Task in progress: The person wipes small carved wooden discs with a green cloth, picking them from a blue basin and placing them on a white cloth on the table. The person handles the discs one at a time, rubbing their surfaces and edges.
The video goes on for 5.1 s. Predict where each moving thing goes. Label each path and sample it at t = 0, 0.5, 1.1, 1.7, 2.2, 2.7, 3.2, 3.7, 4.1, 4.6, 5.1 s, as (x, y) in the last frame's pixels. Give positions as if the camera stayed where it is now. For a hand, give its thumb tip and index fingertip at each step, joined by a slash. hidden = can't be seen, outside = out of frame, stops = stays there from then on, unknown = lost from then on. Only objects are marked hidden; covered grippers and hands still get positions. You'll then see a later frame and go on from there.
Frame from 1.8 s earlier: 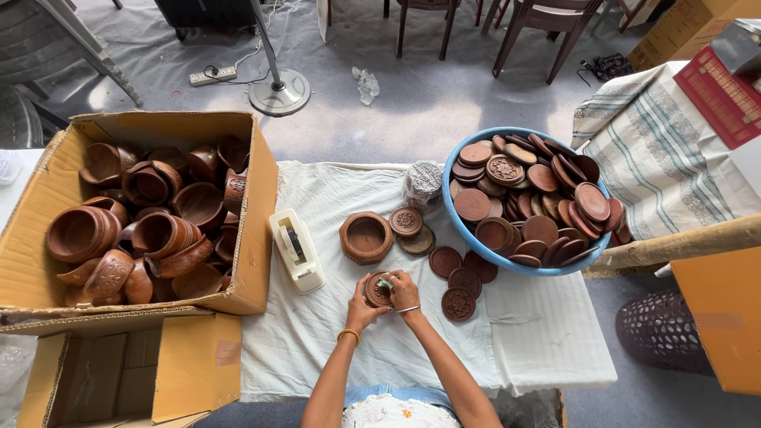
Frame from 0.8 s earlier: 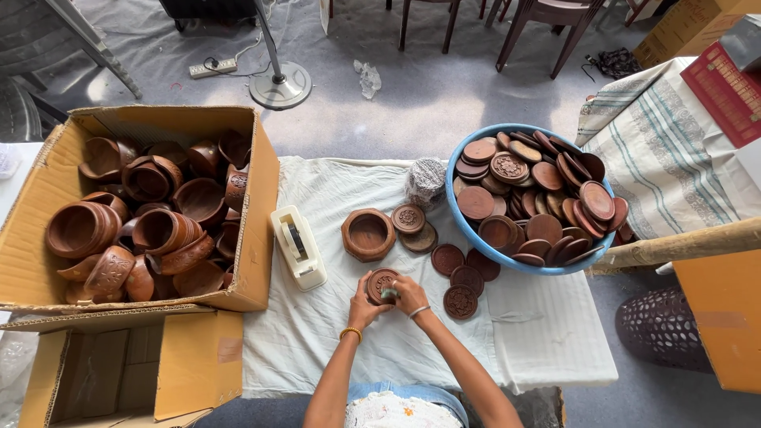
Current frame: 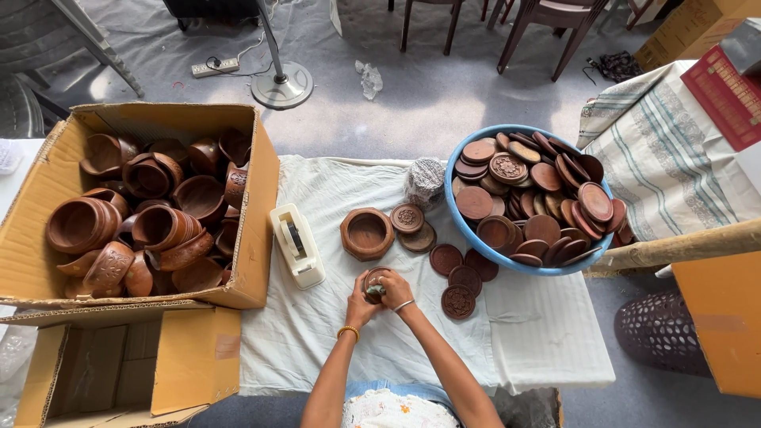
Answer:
green cloth: (376, 289) (386, 278) (393, 287) (387, 296) (369, 284) (382, 299) (376, 281) (381, 296) (376, 276) (391, 296) (373, 278)
right hand: (382, 290)/(372, 283) (388, 281)/(383, 270) (393, 287)/(388, 278) (389, 304)/(379, 293) (373, 283)/(364, 274) (384, 303)/(374, 292) (381, 283)/(375, 274) (381, 303)/(372, 290) (383, 275)/(372, 269) (394, 299)/(389, 289) (378, 277)/(371, 269)

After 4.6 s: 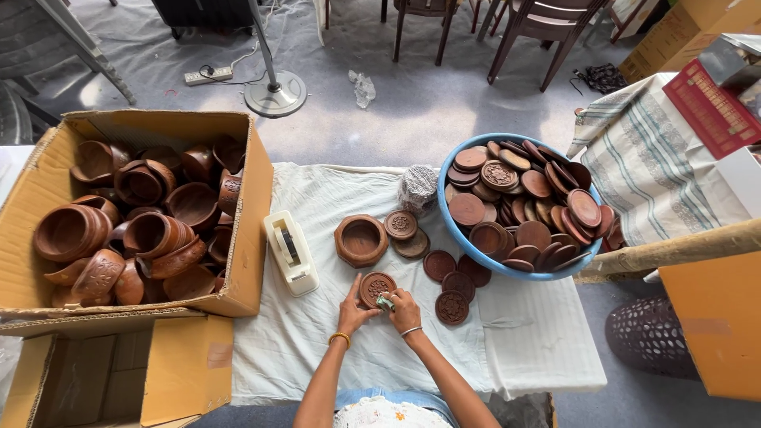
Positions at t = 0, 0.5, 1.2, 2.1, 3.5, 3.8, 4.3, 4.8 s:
carved wooden disc: (377, 290) (371, 289) (380, 285) (367, 277) (369, 267) (372, 291) (370, 289) (372, 300)
green cloth: (385, 302) (367, 284) (401, 287) (366, 269) (389, 282) (393, 273) (384, 278) (386, 284)
left hand: (381, 312)/(359, 272) (379, 310)/(360, 274) (381, 288)/(372, 283) (372, 282)/(363, 273) (358, 259)/(361, 258) (373, 277)/(376, 270) (365, 269)/(374, 268) (367, 282)/(374, 283)
right hand: (387, 305)/(383, 295) (371, 283)/(365, 275) (403, 278)/(407, 276) (363, 290)/(360, 269) (386, 285)/(392, 271) (390, 276)/(385, 272) stops

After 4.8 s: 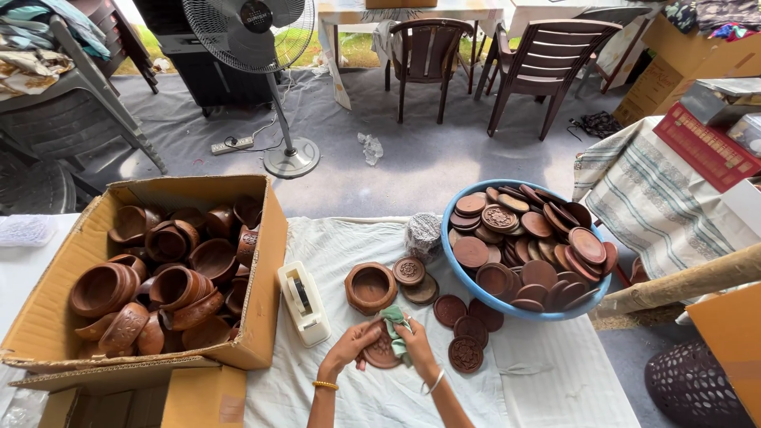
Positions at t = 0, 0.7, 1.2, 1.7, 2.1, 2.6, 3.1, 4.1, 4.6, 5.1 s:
carved wooden disc: (382, 345) (389, 320) (386, 358) (380, 327) (375, 333) (382, 349) (380, 358) (368, 331) (373, 343) (370, 346)
green cloth: (396, 328) (405, 324) (391, 332) (397, 317) (386, 313) (386, 324) (380, 332) (384, 323) stops
left hand: (377, 326)/(383, 328) (377, 311)/(387, 311) (385, 339)/(388, 348) (371, 317)/(380, 316) (365, 318)/(375, 317) (373, 328)/(382, 338) (375, 338)/(383, 340) (363, 321)/(362, 319) (364, 321)/(374, 325) (362, 321)/(369, 328)
right hand: (396, 323)/(390, 313) (405, 323)/(413, 308) (392, 332)/(385, 331) (399, 315)/(398, 305) (387, 314)/(383, 308) (385, 325)/(381, 324) (380, 334)/(374, 335) (381, 320)/(379, 312) (381, 322)/(376, 320) (378, 326)/(373, 324)

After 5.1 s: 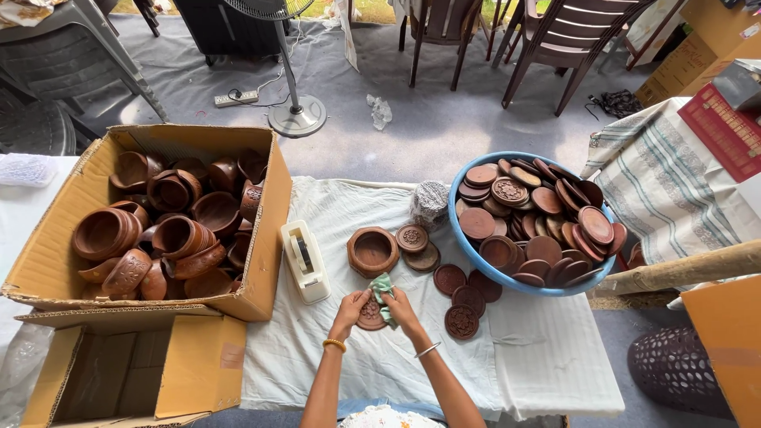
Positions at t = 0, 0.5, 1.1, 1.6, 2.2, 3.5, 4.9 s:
green cloth: (383, 291) (393, 293) (393, 297) (389, 293) (389, 298) (390, 300) (398, 304)
left hand: (366, 287)/(372, 294) (372, 291)/(378, 293) (372, 289)/(378, 291) (366, 288)/(372, 291) (367, 294)/(372, 295) (376, 301)/(379, 300) (376, 302)/(386, 319)
right hand: (381, 293)/(376, 291) (392, 292)/(387, 289) (393, 293)/(391, 283) (390, 291)/(391, 280) (389, 296)/(389, 285) (389, 298)/(384, 296) (393, 303)/(388, 299)

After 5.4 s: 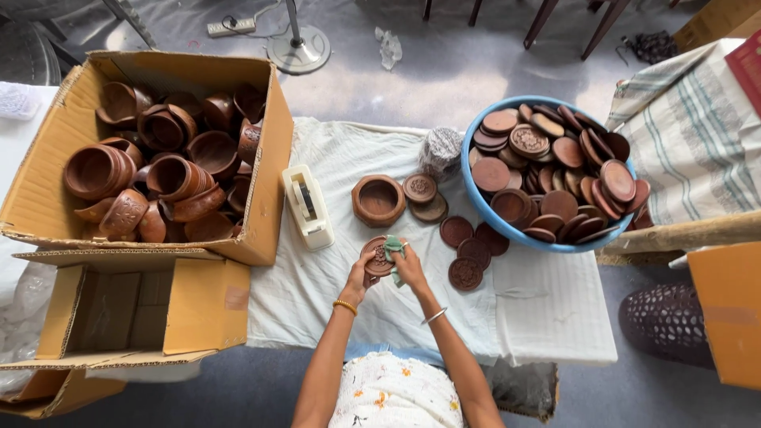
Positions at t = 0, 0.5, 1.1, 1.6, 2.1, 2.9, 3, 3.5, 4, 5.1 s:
green cloth: (394, 251) (388, 249) (403, 249) (403, 254) (405, 256) (391, 251) (379, 268) (384, 251) (391, 250) (385, 258)
left hand: (372, 250)/(380, 251) (374, 247)/(379, 249) (382, 254)/(387, 259) (384, 246)/(382, 243) (382, 262)/(386, 259) (392, 282)/(384, 256) stops
right hand: (393, 250)/(392, 240) (387, 247)/(389, 230) (400, 249)/(408, 237) (400, 254)/(403, 236) (402, 252)/(411, 240) (400, 261)/(396, 235) (389, 272)/(381, 255) (393, 257)/(384, 243) (397, 249)/(391, 243) (390, 258)/(380, 247)

